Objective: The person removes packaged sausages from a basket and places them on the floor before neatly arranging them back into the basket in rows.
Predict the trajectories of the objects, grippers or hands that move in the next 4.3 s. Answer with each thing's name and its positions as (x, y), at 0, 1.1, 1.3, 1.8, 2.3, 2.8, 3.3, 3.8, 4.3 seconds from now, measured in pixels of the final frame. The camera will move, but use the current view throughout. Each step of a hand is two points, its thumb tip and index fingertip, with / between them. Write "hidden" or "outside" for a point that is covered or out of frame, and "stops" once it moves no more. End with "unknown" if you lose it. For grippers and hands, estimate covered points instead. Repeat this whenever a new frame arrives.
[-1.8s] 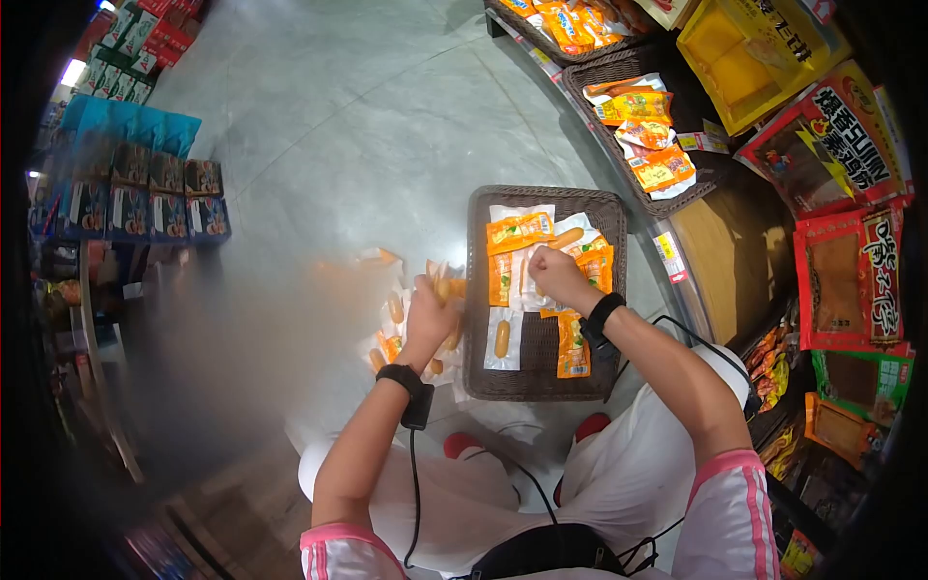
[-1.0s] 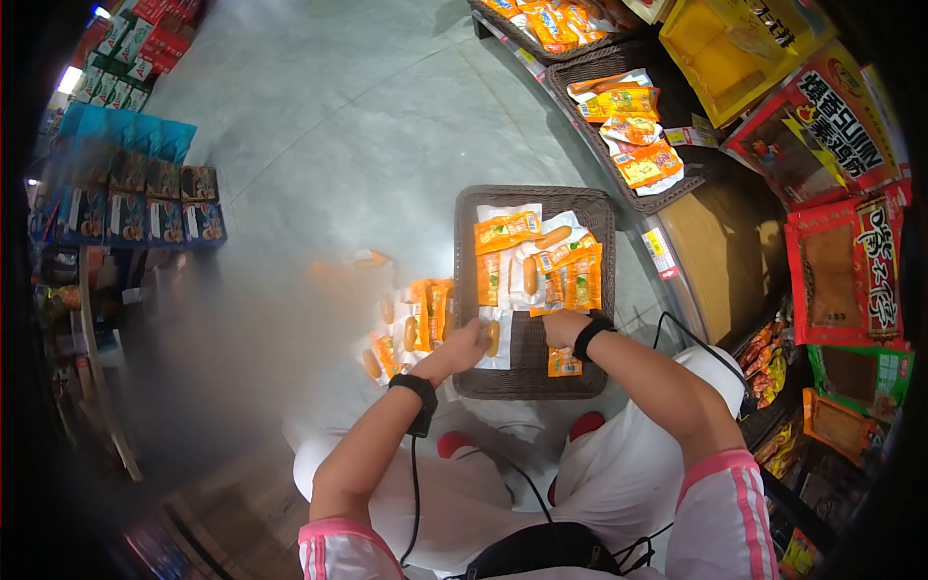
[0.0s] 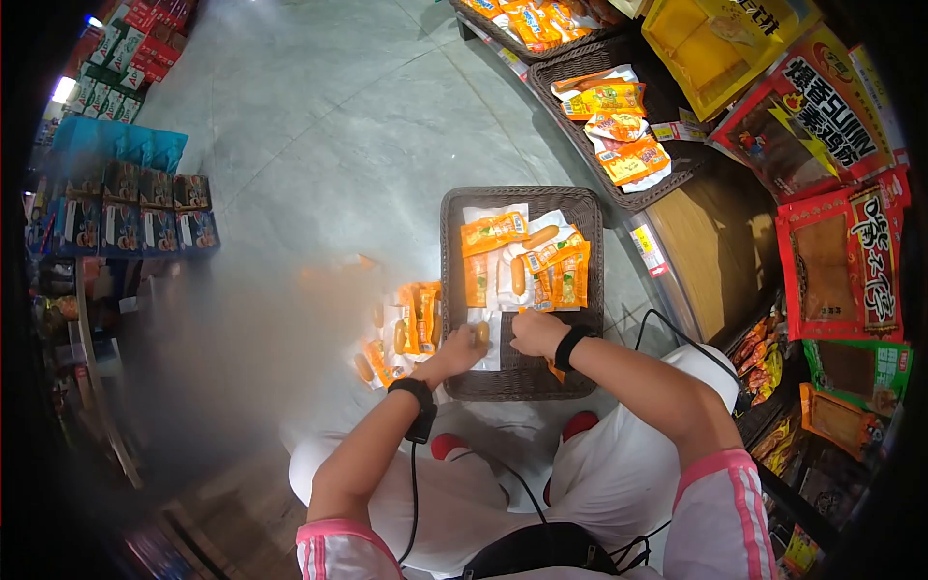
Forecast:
orange and white sausage packet: (483, 336) (480, 340) (478, 341) (468, 355) (469, 358) (475, 351) stops
orange and white sausage packet: (550, 352) (492, 345) (487, 344) (474, 350) stops
right hand: (521, 341)/(523, 337) (504, 354)/(500, 324) (500, 354)/(488, 331) (488, 354)/(475, 346) (479, 351)/(478, 349) (486, 348)/(485, 342) (476, 337)/(487, 336) (477, 336)/(484, 327) (481, 325)/(490, 317)

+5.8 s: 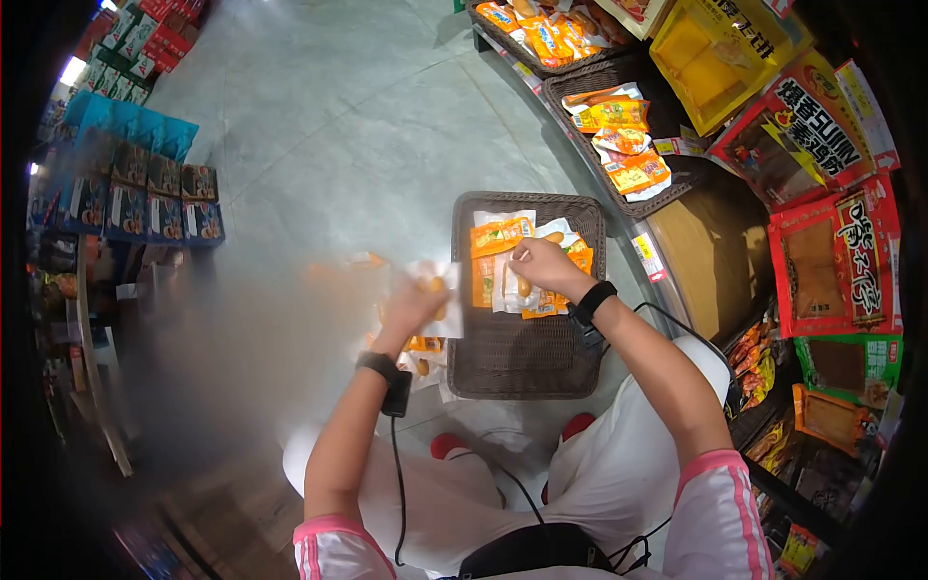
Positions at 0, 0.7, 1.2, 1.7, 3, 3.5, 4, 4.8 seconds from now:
dark brown wicker basket: (526, 296) (526, 296) (519, 309) (508, 316) stops
orange and white sausage packet: (581, 262) (581, 262) (581, 262) (544, 281) (415, 291) (372, 307) (371, 289) (423, 271)
orange and white sausage packet: hidden hidden hidden hidden (527, 303) (534, 297) (492, 300) (469, 306)
left hand: (448, 291)/(411, 283) (443, 311)/(442, 290) (466, 358)/(455, 344) (455, 342)/(452, 334) (440, 282)/(427, 268) (430, 285)/(425, 275) (408, 273)/(404, 260) (417, 276)/(414, 255)
right hand: (511, 264)/(518, 262) (594, 261)/(601, 259) (584, 261)/(588, 257) (545, 293)/(553, 269) (524, 284)/(530, 289) (541, 311)/(539, 301) (501, 288)/(507, 286) (491, 259)/(493, 264)

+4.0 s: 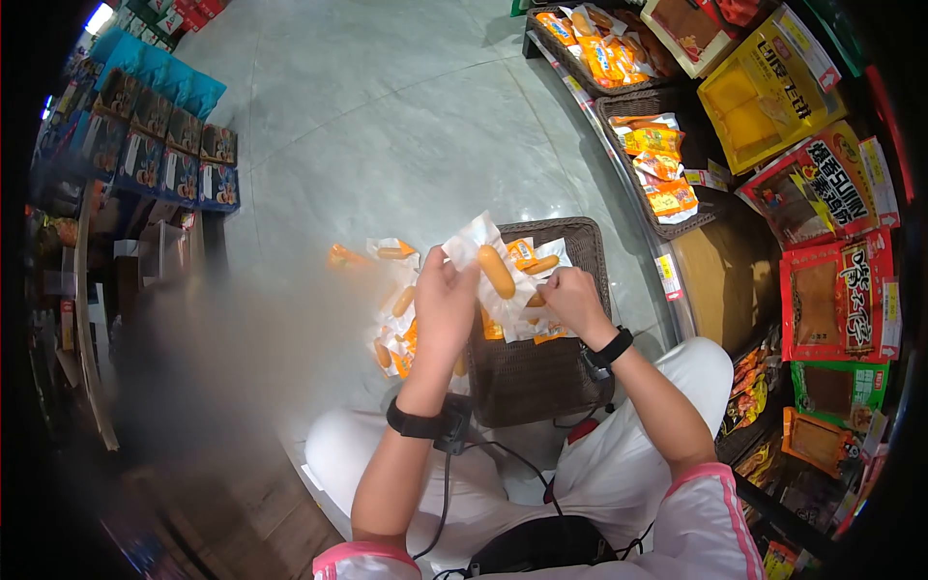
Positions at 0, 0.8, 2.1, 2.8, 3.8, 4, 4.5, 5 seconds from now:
orange and white sausage packet: (496, 271) (571, 262) (457, 249) hidden hidden hidden hidden hidden
orange and white sausage packet: (534, 300) (527, 302) (446, 274) hidden hidden hidden hidden hidden
orange and white sausage packet: (532, 308) (532, 308) (532, 308) (532, 308) (495, 313) (477, 299) (459, 257) (475, 254)
left hand: (473, 263)/(467, 250) (480, 266)/(476, 246) (447, 272)/(421, 255) (453, 268)/(422, 263) (455, 271)/(421, 264) (456, 272)/(419, 267) (469, 237)/(426, 226) (475, 250)/(453, 247)
right hand: (544, 289)/(549, 288) (555, 260)/(554, 264) (516, 264)/(525, 264) (531, 306)/(557, 291) (489, 311)/(502, 300) (473, 307)/(476, 294) (476, 270)/(471, 246) (490, 254)/(478, 229)

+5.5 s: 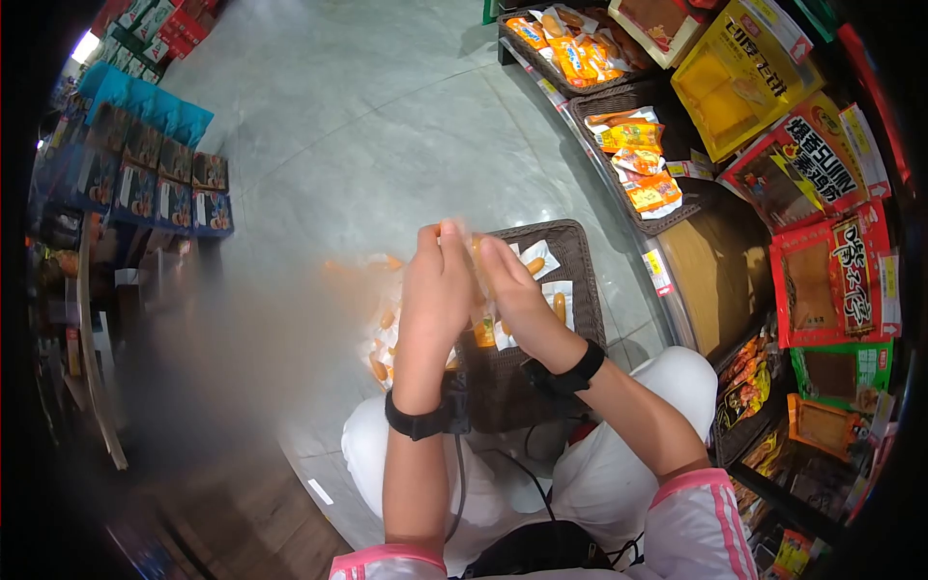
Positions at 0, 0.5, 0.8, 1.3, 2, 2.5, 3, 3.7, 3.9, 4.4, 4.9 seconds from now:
orange and white sausage packet: (467, 268) (457, 263) (454, 261) (412, 268) hidden hidden hidden hidden hidden hidden hidden
orange and white sausage packet: (487, 270) (487, 270) (487, 270) (487, 270) (487, 270) (487, 270) (487, 270) (485, 276) (485, 273) (470, 253) (492, 215)
orange and white sausage packet: hidden hidden hidden hidden (504, 321) hidden hidden hidden hidden (465, 297) (466, 275)
left hand: (452, 227)/(445, 237) (482, 243)/(446, 245) (477, 250)/(446, 246) (419, 260)/(407, 256) (400, 293)/(391, 280) (406, 305)/(384, 292) (414, 303)/(393, 289) (419, 302)/(396, 291) (421, 301)/(398, 292) (429, 293)/(406, 287) (476, 247)/(451, 252)
right hand: (486, 246)/(468, 242) (485, 257)/(467, 264) (467, 273)/(457, 256) (467, 293)/(478, 264) (488, 303)/(492, 299) (476, 324)/(476, 270) (472, 323)/(473, 275) (481, 319)/(476, 276) (487, 312)/(477, 275) (477, 290)/(465, 248) (485, 267)/(489, 197)

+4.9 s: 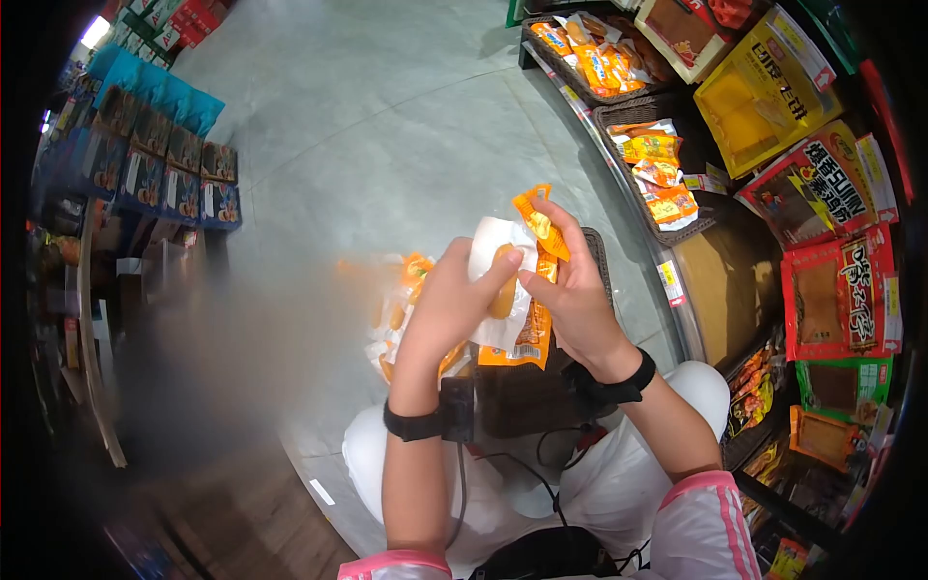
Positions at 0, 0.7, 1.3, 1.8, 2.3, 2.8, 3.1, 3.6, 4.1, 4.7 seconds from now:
orange and white sausage packet: (541, 225) (594, 220) (483, 300) (530, 191) (475, 224) (481, 233) (435, 256) hidden hidden hidden
orange and white sausage packet: (515, 326) (495, 280) (502, 234) (456, 221) (492, 210) (501, 230) (426, 251) hidden hidden hidden
orange and white sausage packet: (503, 283) (513, 273) (540, 263) (501, 241) (514, 214) (522, 226) (441, 258) hidden hidden hidden
orange and white sausage packet: (573, 317) (573, 317) (573, 317) (573, 317) (573, 317) (573, 317) (573, 317) (573, 317) (567, 313) (541, 303)
left hand: (514, 255)/(483, 257) (488, 231)/(493, 232) (499, 261)/(492, 226) (488, 236)/(460, 199) (483, 220)/(471, 188) (492, 220)/(478, 199) (458, 272)/(415, 236) (431, 324)/(400, 306) (448, 321)/(418, 306) (436, 304)/(412, 290)
right hand: (525, 276)/(531, 205) (558, 276)/(577, 217) (489, 358)/(481, 320) (564, 254)/(568, 208) (506, 298)/(487, 250) (497, 310)/(481, 268) (525, 274)/(534, 227) (569, 285)/(579, 279) (555, 319)/(582, 305) (547, 314)/(549, 288)

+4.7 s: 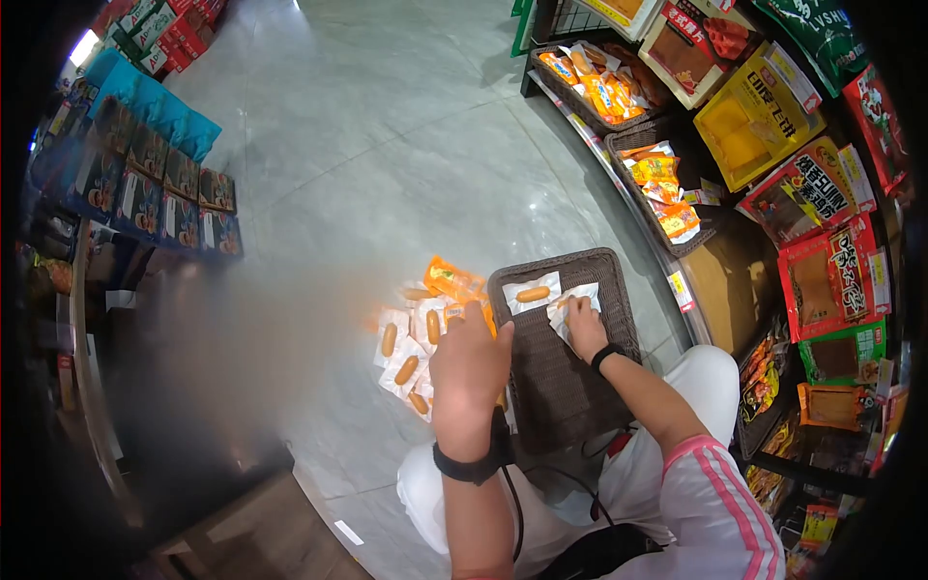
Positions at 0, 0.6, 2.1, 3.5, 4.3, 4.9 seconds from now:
orange and white sausage packet: (567, 322) (566, 307) (526, 312) (528, 327) (547, 317) (544, 320)
left hand: (508, 327)/(475, 316) (503, 321)/(470, 311) (499, 316)/(469, 314) (452, 324)/(435, 326) (474, 326)/(454, 329) (468, 325)/(447, 326)
right hand: (573, 332)/(573, 307) (568, 309)/(564, 297) (544, 301)/(539, 296) (534, 329)/(531, 309) (555, 312)/(552, 297) (549, 325)/(545, 312)

